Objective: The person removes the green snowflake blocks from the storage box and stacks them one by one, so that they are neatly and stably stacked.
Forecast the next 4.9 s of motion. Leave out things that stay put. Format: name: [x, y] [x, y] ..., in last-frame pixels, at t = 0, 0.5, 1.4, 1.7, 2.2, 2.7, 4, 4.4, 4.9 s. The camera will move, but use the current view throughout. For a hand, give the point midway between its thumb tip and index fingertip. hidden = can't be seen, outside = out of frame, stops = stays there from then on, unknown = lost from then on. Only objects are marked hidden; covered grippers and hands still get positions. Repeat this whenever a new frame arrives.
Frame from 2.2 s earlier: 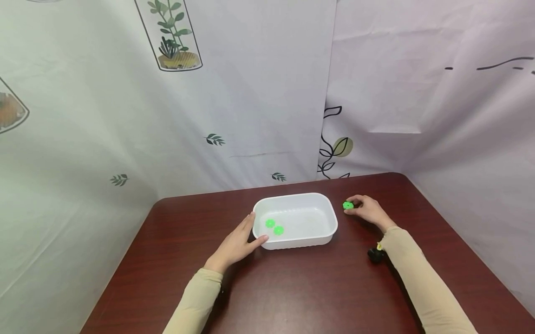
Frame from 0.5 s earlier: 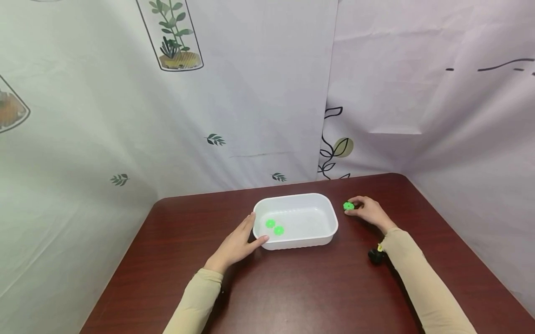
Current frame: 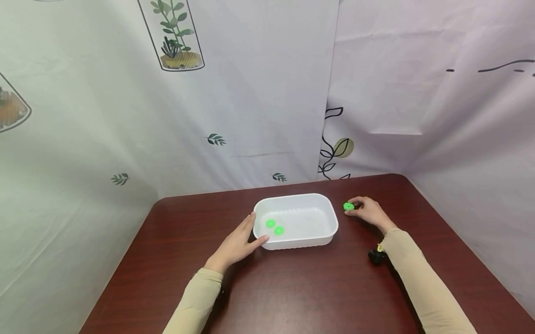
right hand: [346, 209] [346, 209] [332, 186] [314, 183] [287, 194] [273, 210] [274, 235] stops

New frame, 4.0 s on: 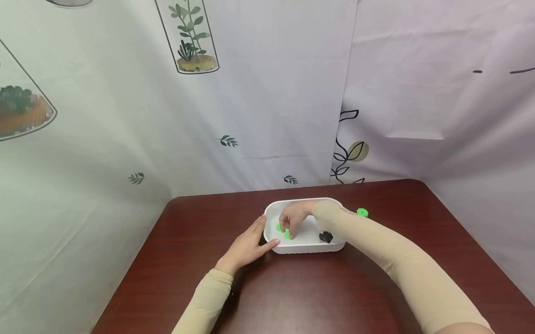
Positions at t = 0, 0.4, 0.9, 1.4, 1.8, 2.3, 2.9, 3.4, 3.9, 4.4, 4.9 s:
green snowflake block: [288, 234] [287, 234] [287, 233] [290, 229] [292, 208] [307, 190] [339, 181] [357, 191] [364, 204] [363, 210] [363, 211]
right hand: [284, 238] [285, 238] [285, 237] [285, 228] [287, 207] [305, 188] [340, 178] [359, 188] [366, 202] [363, 208] [365, 209]

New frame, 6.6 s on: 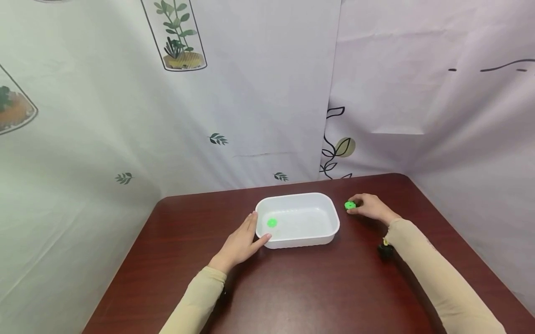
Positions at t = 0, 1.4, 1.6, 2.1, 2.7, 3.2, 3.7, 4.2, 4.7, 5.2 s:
right hand: [347, 209] [347, 209] [348, 209] [348, 211] [348, 210] [340, 193] [307, 184] [284, 204] [273, 215] [268, 224]

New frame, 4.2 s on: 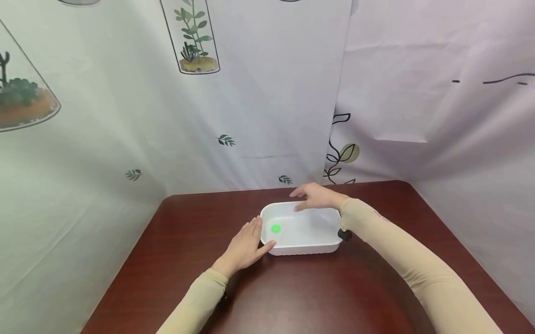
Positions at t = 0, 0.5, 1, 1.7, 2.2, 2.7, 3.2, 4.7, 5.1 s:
green snowflake block: [276, 228] [276, 228] [276, 228] [274, 227] [275, 227] [278, 223] [279, 210] [351, 167] [354, 175]
right hand: [289, 205] [278, 216] [272, 224] [271, 232] [272, 232] [274, 225] [275, 210] [351, 164] [355, 172]

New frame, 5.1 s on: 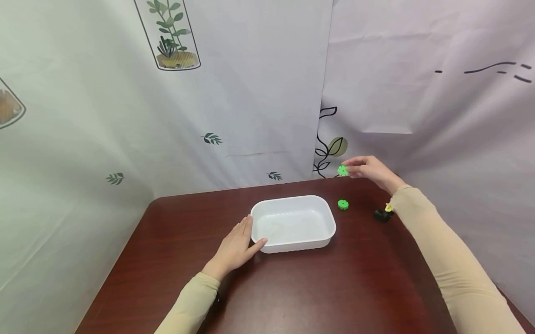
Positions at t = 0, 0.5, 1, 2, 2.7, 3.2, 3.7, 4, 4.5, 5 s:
green snowflake block: [343, 171] [344, 187] [342, 198] stops
right hand: [344, 167] [344, 184] [343, 196] [345, 200] [345, 199] [344, 205] [341, 206] stops

